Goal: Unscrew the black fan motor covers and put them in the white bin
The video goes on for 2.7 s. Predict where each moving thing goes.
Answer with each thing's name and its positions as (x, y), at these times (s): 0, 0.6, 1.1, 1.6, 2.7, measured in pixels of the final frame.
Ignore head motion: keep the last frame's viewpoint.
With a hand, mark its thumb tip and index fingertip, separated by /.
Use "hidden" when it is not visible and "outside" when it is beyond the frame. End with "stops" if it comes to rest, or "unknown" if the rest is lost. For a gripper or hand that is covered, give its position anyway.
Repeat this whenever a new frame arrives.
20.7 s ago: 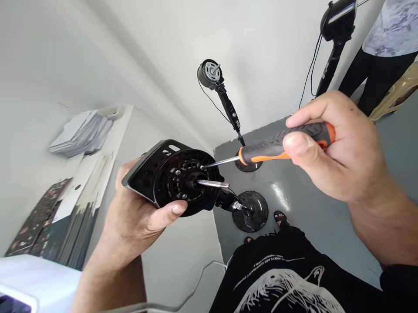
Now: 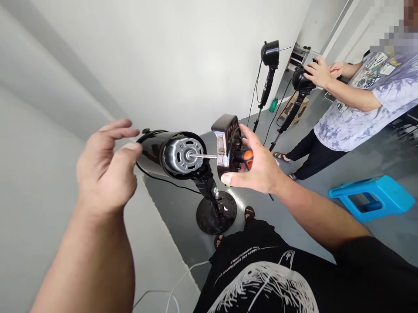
orange and gray screwdriver: (255, 188) (240, 163) (230, 163) (229, 160) (223, 163)
black vented fan motor cover: (230, 186) (214, 153) (203, 151) (204, 150) (197, 152)
left hand: (141, 148)/(140, 136) (161, 139)/(162, 139) (167, 136)/(170, 138) (167, 138)/(170, 136) (153, 137)/(173, 136)

